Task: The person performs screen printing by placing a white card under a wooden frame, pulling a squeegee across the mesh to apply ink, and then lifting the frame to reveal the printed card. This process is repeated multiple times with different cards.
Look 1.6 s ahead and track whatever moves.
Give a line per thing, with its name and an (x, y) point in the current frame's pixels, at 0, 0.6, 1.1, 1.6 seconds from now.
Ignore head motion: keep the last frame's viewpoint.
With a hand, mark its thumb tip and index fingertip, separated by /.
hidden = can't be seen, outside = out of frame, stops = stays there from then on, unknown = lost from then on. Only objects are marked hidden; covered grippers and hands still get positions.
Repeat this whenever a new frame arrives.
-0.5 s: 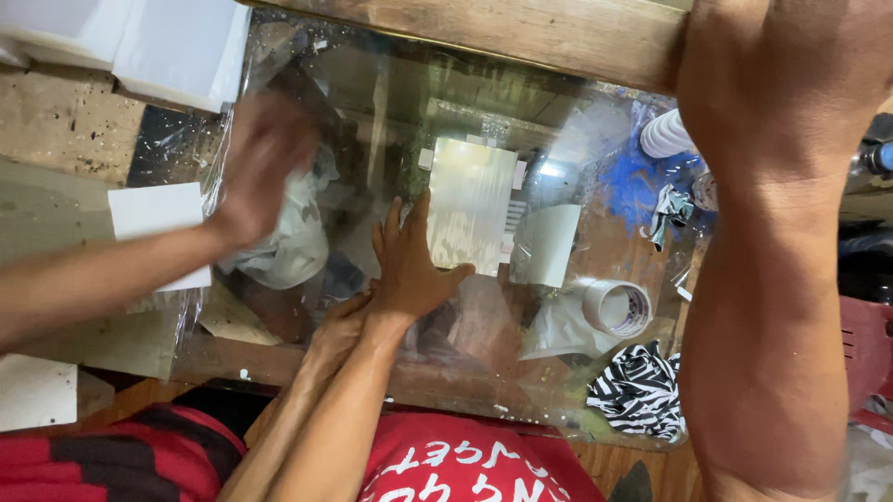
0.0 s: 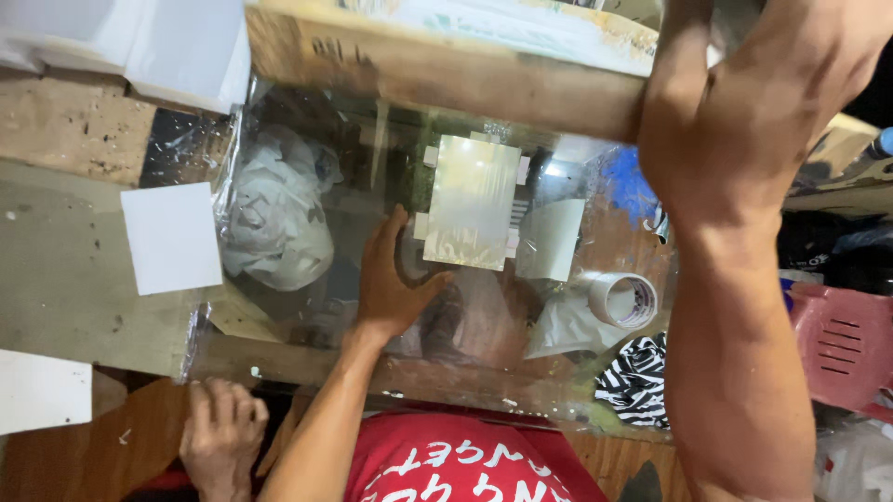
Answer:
wooden screen printing frame: (488, 56) (457, 147) (470, 163) (469, 159)
wooden squeegee: hidden (526, 240) (488, 65) (476, 159)
left hand: (448, 274)/(401, 211) (420, 323)/(397, 305) (415, 321)/(400, 309) (413, 323)/(395, 320)
right hand: outside (549, 268)/(558, 238) (514, 90)/(491, 42) (492, 172)/(472, 143)

